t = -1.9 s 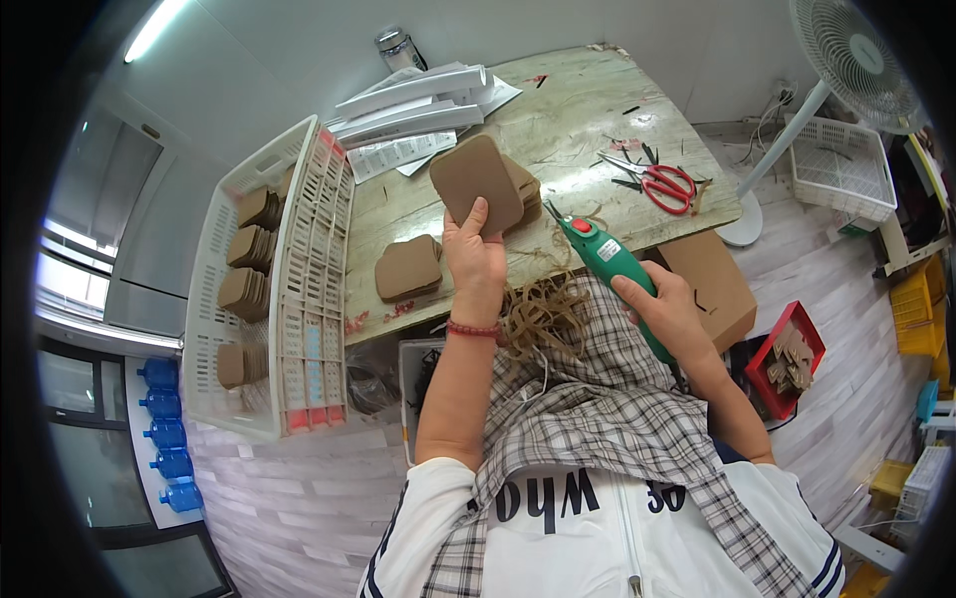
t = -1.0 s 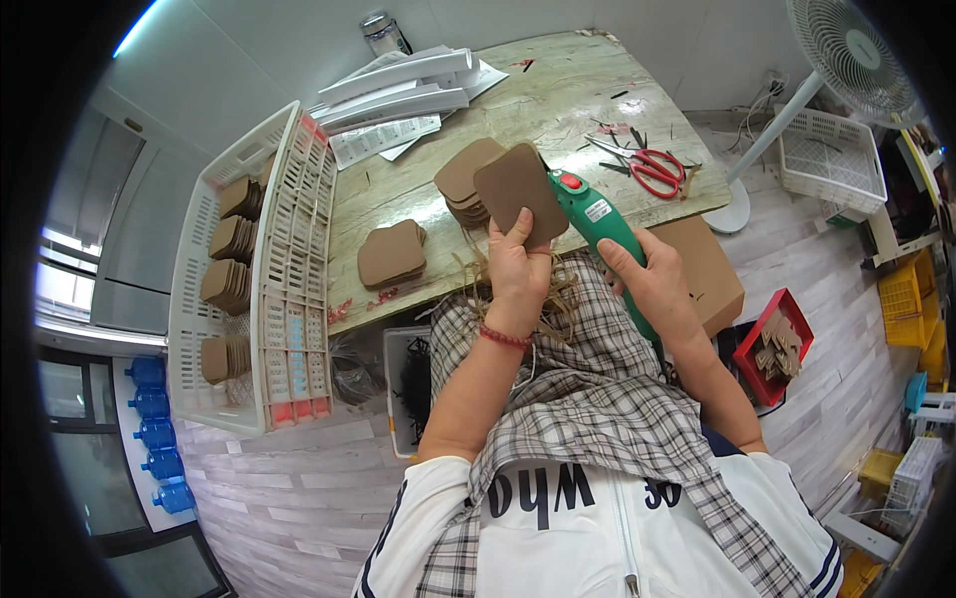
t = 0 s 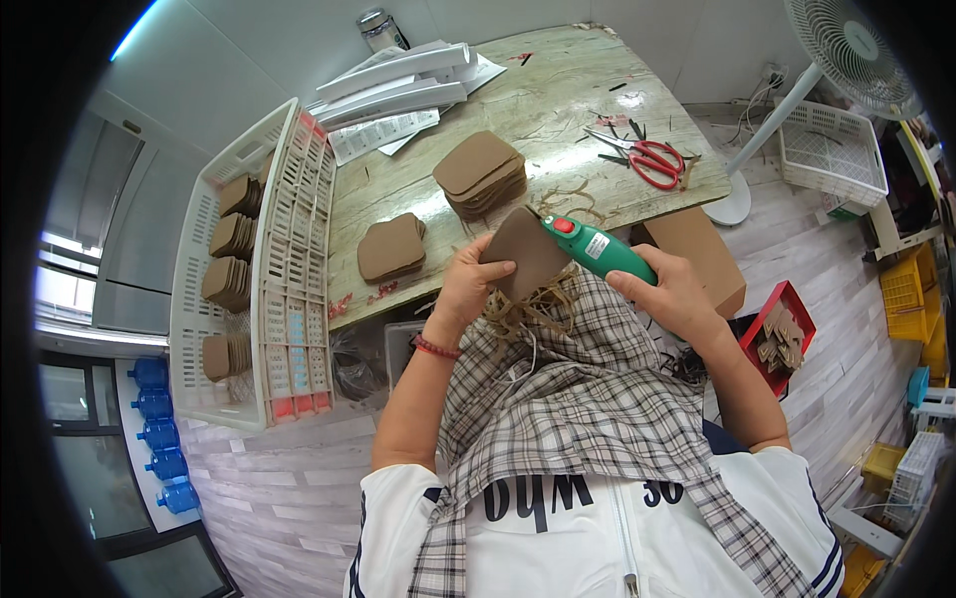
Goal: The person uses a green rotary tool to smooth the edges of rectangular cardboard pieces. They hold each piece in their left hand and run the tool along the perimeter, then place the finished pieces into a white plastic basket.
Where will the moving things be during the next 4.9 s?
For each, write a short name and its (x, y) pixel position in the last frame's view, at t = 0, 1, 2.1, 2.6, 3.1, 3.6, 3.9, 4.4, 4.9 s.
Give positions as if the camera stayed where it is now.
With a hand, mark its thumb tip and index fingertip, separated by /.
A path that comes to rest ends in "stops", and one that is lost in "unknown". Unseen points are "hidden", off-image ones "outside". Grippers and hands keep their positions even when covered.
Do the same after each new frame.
green electric cutting tool: (612, 259) (610, 276) (589, 260) (603, 261) (605, 245) (594, 242) (596, 232) (613, 225) (614, 261)
brown rounded cardboard piece: (523, 254) (493, 262) (378, 244) (387, 246) stops
brown rounded cardboard piece: (476, 161) (476, 161) (476, 161) (477, 159) (453, 156) (471, 172) (499, 185) (513, 212) (515, 247)
left hand: (514, 264)/(516, 235) (483, 248)/(482, 237) (369, 238)/(364, 225) (460, 173)/(441, 155) (456, 176)/(446, 168) (483, 189)/(468, 174) (510, 202)/(497, 185) (519, 231)/(508, 209) (505, 264)/(508, 233)
right hand: (613, 278)/(623, 273) (613, 290)/(620, 293) (592, 272)/(599, 279) (606, 277)/(612, 282) (604, 259)/(609, 266) (592, 258)/(599, 259) (592, 248)/(602, 252) (612, 240)/(619, 251) (615, 279)/(626, 275)

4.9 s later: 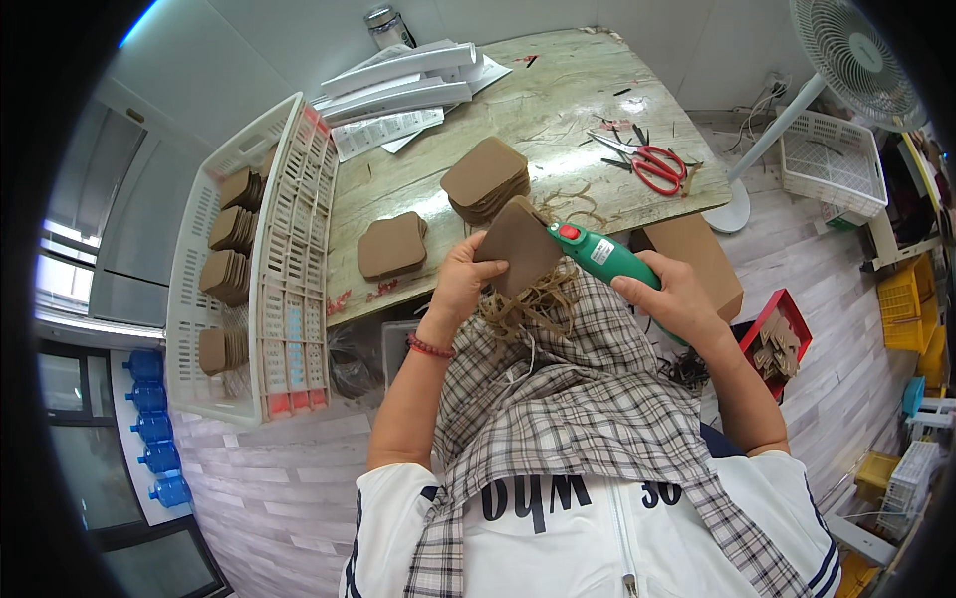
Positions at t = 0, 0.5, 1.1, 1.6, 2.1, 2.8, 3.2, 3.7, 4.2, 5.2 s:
green electric cutting tool: (615, 265) (615, 270) (608, 286) (597, 287) (588, 263) (607, 269) (605, 254) (594, 242) (602, 221) (610, 256)
brown rounded cardboard piece: (518, 248) (507, 269) (486, 270) (512, 290) (435, 260) (387, 247) stops
brown rounded cardboard piece: (482, 170) (482, 170) (482, 170) (482, 170) (482, 170) (484, 169) (468, 158) (470, 163) (512, 182) (519, 248)
left hand: (506, 265)/(510, 234) (492, 275)/(491, 253) (470, 253)/(473, 242) (503, 274)/(506, 261) (419, 243)/(420, 228) (470, 185)/(446, 164) (466, 177)/(453, 175) (480, 181)/(464, 163) (523, 203)/(504, 180) (505, 265)/(507, 233)
right hand: (617, 283)/(627, 279) (619, 283)/(624, 291) (611, 298)/(617, 303) (599, 302)/(603, 299) (590, 277)/(594, 282) (611, 283)/(619, 292) (606, 270)/(612, 278) (592, 260)/(599, 261) (598, 242)/(608, 250) (612, 277)/(621, 276)

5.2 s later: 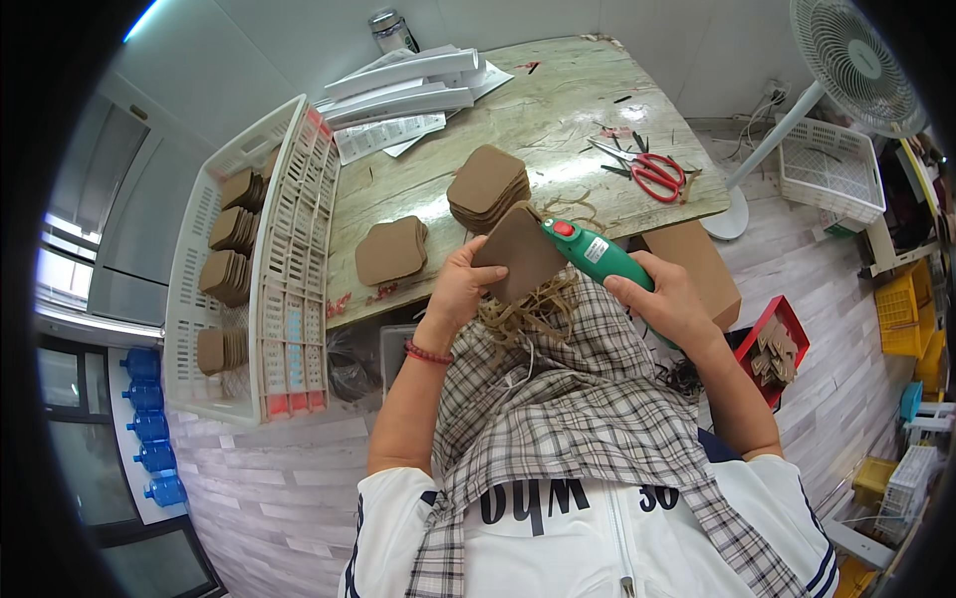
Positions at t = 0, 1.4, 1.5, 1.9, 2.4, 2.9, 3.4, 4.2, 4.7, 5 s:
green electric cutting tool: (609, 262) (587, 288) (579, 286) (586, 267) (607, 269) (611, 258) (599, 251) (612, 229) (627, 265) (632, 269)
brown rounded cardboard piece: (520, 253) (510, 299) (511, 303) (384, 249) stops
brown rounded cardboard piece: (484, 178) (484, 178) (484, 178) (484, 178) (488, 174) (481, 165) (474, 172) (524, 212) (510, 241) (522, 251)
left hand: (505, 270)/(508, 238) (500, 281)/(503, 265) (500, 283)/(504, 264) (371, 244)/(361, 228) (481, 195)/(456, 173) (483, 187)/(467, 179) (482, 188)/(468, 174) (530, 231)/(517, 211) (495, 256)/(494, 222) (499, 269)/(497, 230)
right hand: (612, 282)/(620, 281) (590, 303)/(594, 298) (580, 300)/(583, 296) (590, 281)/(597, 289) (610, 285)/(617, 294) (612, 273)/(617, 282) (596, 268)/(602, 272) (610, 246)/(616, 252) (630, 277)/(634, 287) (639, 280)/(635, 288)

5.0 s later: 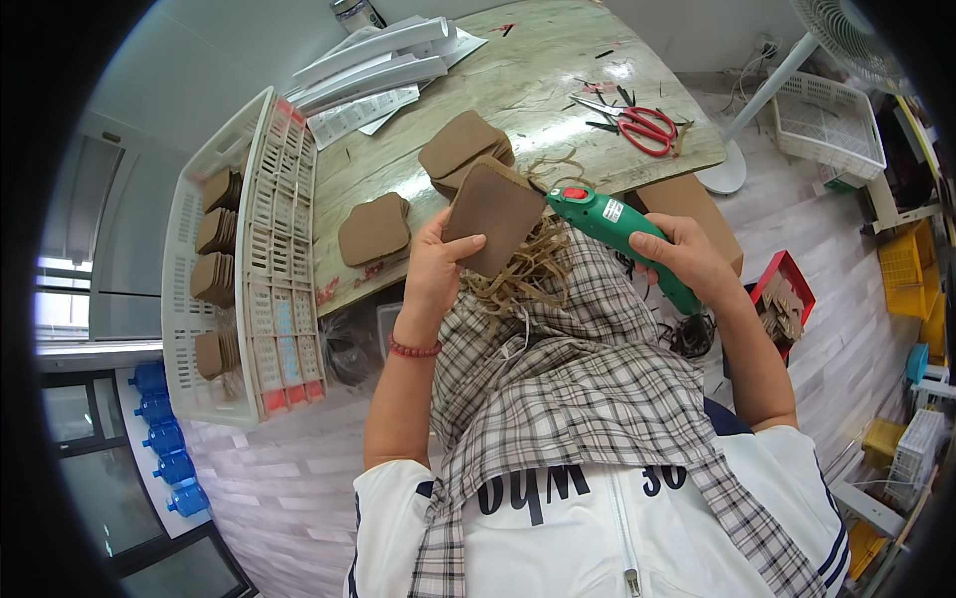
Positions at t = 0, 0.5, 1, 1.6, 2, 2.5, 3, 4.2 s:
green electric cutting tool: (624, 227) (635, 235) (631, 237) (618, 230) (626, 235) (626, 247) (621, 255) (599, 247)
brown rounded cardboard piece: (493, 217) (505, 223) (506, 225) (530, 248) (500, 243) (493, 250) (506, 267) (450, 240)
left hand: (483, 237)/(478, 197) (486, 247)/(484, 208) (489, 252)/(487, 214) (511, 270)/(513, 235) (480, 250)/(475, 232) (471, 245)/(471, 234) (491, 254)/(494, 239) (458, 263)/(434, 254)
right hand: (632, 238)/(629, 247) (643, 242)/(637, 253) (640, 246)/(637, 256) (621, 238)/(626, 252) (633, 245)/(637, 258) (634, 256)/(637, 268) (627, 269)/(633, 275) (604, 266)/(614, 270)

